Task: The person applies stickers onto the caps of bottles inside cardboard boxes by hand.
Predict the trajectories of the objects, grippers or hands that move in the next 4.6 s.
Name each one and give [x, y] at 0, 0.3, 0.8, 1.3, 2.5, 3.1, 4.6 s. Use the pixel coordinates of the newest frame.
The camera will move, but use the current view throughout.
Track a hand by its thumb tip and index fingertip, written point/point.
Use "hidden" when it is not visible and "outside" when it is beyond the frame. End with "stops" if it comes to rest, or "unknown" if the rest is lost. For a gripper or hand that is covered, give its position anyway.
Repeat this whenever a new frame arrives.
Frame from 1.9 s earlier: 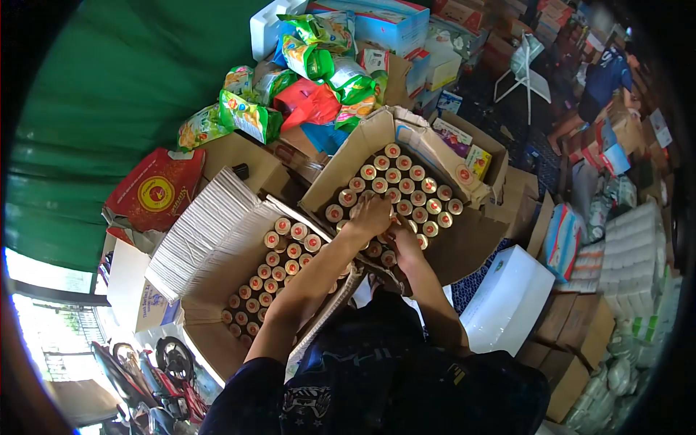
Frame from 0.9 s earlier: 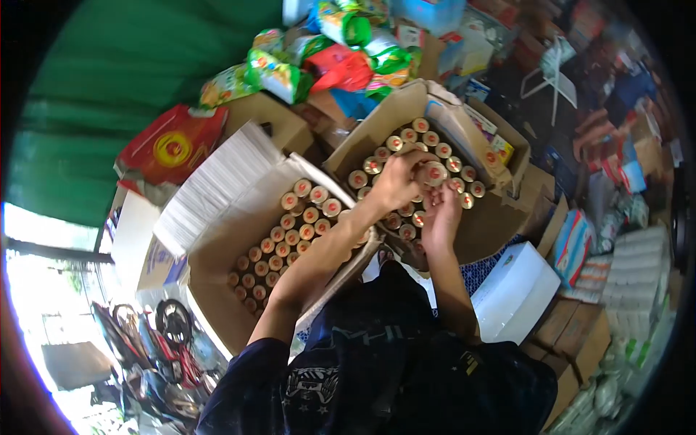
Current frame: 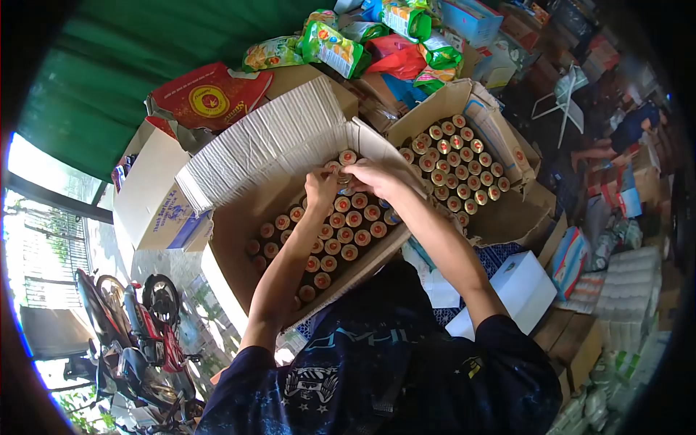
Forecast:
small jar with gold cap: hidden hidden hidden hidden hidden [468, 152] [359, 194]
left hand: [332, 173]/[331, 171] [337, 180]/[336, 178] [343, 182]/[337, 181] [391, 158]/[393, 149] [450, 171]/[443, 169] [464, 145]/[458, 141] [354, 194]/[352, 191]
right hand: [342, 169]/[341, 174] [345, 180]/[351, 183] [338, 189]/[344, 187] [451, 185]/[448, 175] [442, 182]/[443, 176] [473, 168]/[478, 154] [359, 188]/[362, 192]

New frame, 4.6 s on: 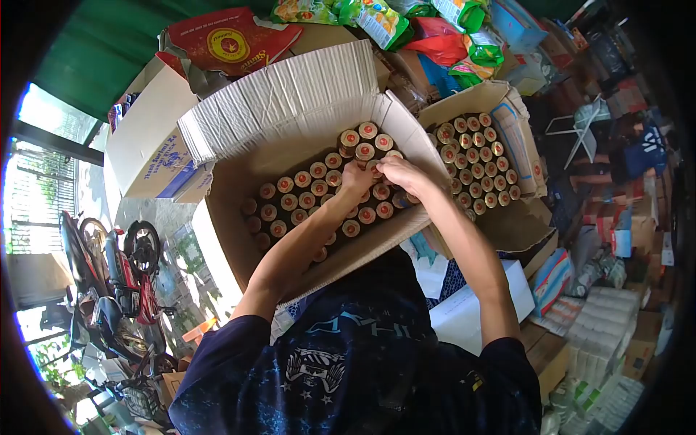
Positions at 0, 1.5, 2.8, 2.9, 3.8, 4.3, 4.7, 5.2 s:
left hand: [367, 169]/[364, 165] [452, 135]/[445, 130] [371, 167]/[369, 167] [370, 175]/[369, 175] [384, 188]/[375, 187] [264, 260]/[243, 250] [231, 298]/[205, 284] [200, 336]/[177, 319]
right hand: [376, 164]/[377, 168] [444, 135]/[443, 126] [389, 171]/[390, 168] [386, 173]/[385, 174] [386, 179]/[396, 179] [384, 167]/[393, 159] [386, 170]/[396, 151] [383, 172]/[392, 150]

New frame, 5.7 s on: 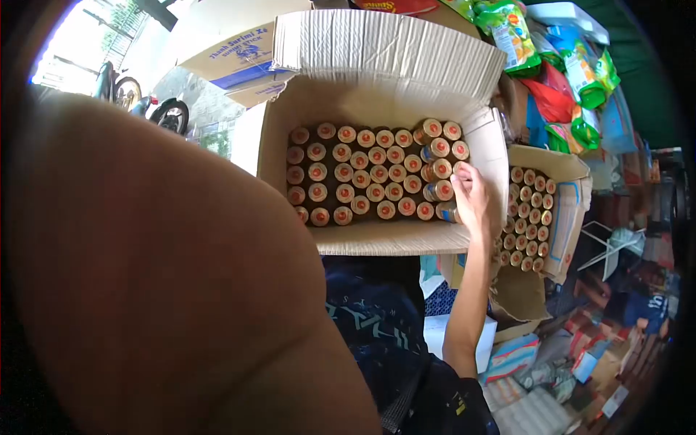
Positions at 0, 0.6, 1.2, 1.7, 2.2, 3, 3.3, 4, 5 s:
small jar with gold cap: hidden hidden hidden hidden [501, 188] [438, 210] [439, 212] hidden hidden
left hand: [157, 323]/[128, 274] [548, 148]/[556, 115] [515, 204]/[512, 198] [531, 211]/[529, 203] [494, 180]/[499, 170] [435, 208]/[430, 206] [439, 213]/[435, 214] [474, 209]/[475, 204] [497, 213]/[495, 211]
right hand: [453, 174]/[461, 164] [538, 225]/[547, 214] [511, 202]/[514, 197] [524, 208]/[533, 205] [494, 199]/[507, 184] [438, 207]/[446, 207] [440, 204]/[449, 200] [538, 238]/[543, 228] [482, 223]/[490, 215]

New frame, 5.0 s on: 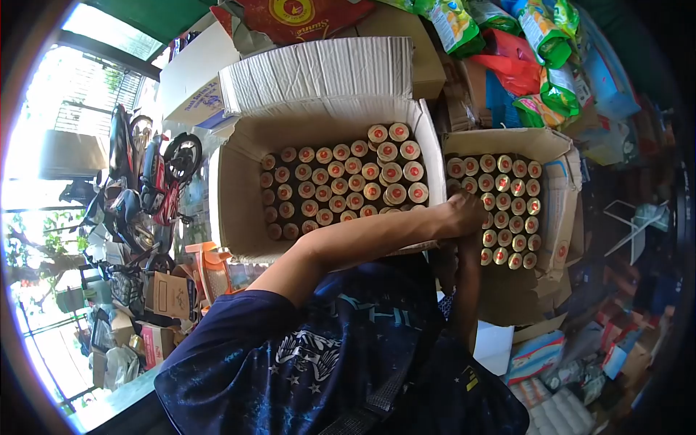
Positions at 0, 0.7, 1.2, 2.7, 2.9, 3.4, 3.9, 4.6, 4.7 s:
small jar with gold cap: hidden [496, 221] [349, 143] [354, 139] stops
small jar with gold cap: hidden hidden hidden hidden hidden hidden hidden [493, 197] [418, 168]
left hand: [472, 209]/[470, 206] [460, 238]/[483, 221] [346, 134]/[351, 124] [343, 133]/[344, 134] [360, 124]/[362, 127] [472, 184]/[473, 179] [465, 196]/[462, 190] [482, 205]/[481, 193] [417, 151]/[423, 145]
right hand: [454, 221]/[465, 211] [488, 225]/[493, 212] [354, 134]/[354, 138] [314, 183]/[307, 167] [345, 201]/[335, 183] [461, 195]/[464, 188] [456, 200]/[457, 190] [493, 205]/[498, 200] [435, 166]/[442, 163]

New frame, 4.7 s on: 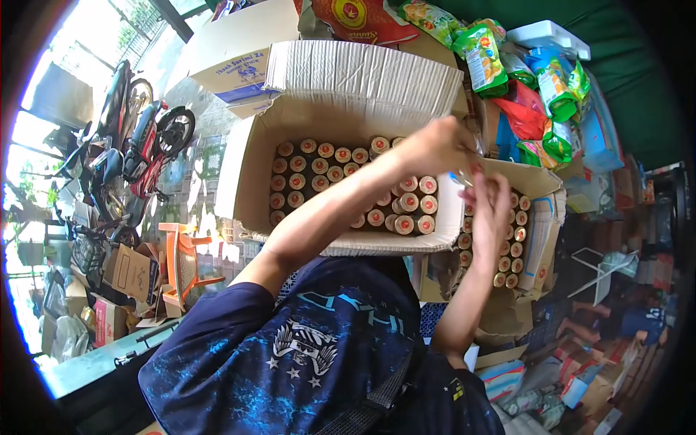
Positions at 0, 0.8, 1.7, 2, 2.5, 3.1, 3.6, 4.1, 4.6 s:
small jar with gold cap: [464, 174] [386, 163] stops
small jar with gold cap: hidden hidden hidden hidden hidden hidden [431, 179] [384, 185] [386, 183]
left hand: [470, 159]/[471, 157] [380, 157]/[382, 155] [362, 152]/[364, 160] [420, 143]/[424, 140] [483, 198]/[478, 194] [491, 201]/[492, 193] [424, 175]/[429, 167] [378, 178]/[377, 175] [380, 180]/[380, 174]
right hand: [480, 174]/[481, 174] [387, 169]/[387, 159] [418, 206]/[416, 190] [488, 201]/[485, 193] [469, 193]/[472, 188] [484, 209]/[491, 205] [436, 181]/[441, 176] [384, 183]/[392, 189] [386, 186]/[393, 181]

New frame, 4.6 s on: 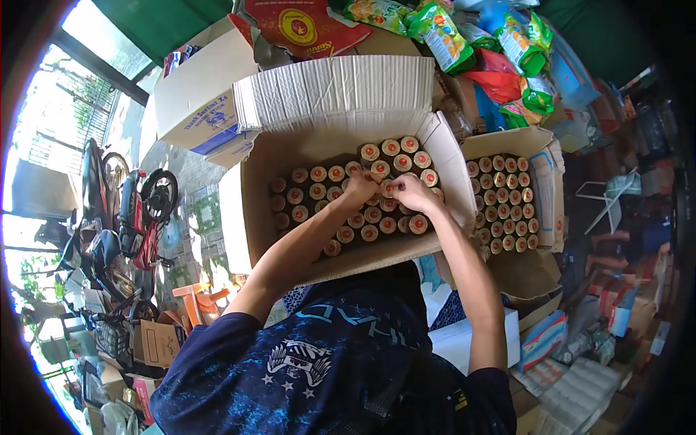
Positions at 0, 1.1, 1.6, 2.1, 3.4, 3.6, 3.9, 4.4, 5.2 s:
small jar with gold cap: [523, 163] [523, 163] [525, 163] [537, 160] [385, 215] [391, 215] [397, 224] [399, 228] hidden
left hand: [382, 188]/[379, 182] [524, 181]/[529, 174] [534, 161]/[528, 162] [543, 158]/[539, 155] [377, 208]/[379, 210] [385, 208]/[385, 211] [391, 220]/[390, 220] [391, 228]/[386, 227] [509, 191]/[513, 186]
right hand: [390, 192]/[394, 185] [521, 191]/[522, 185] [525, 165]/[527, 162] [537, 160]/[542, 155] [383, 205]/[388, 208] [385, 205]/[393, 209] [388, 208]/[401, 215] [396, 201]/[405, 205] [517, 191]/[516, 185]

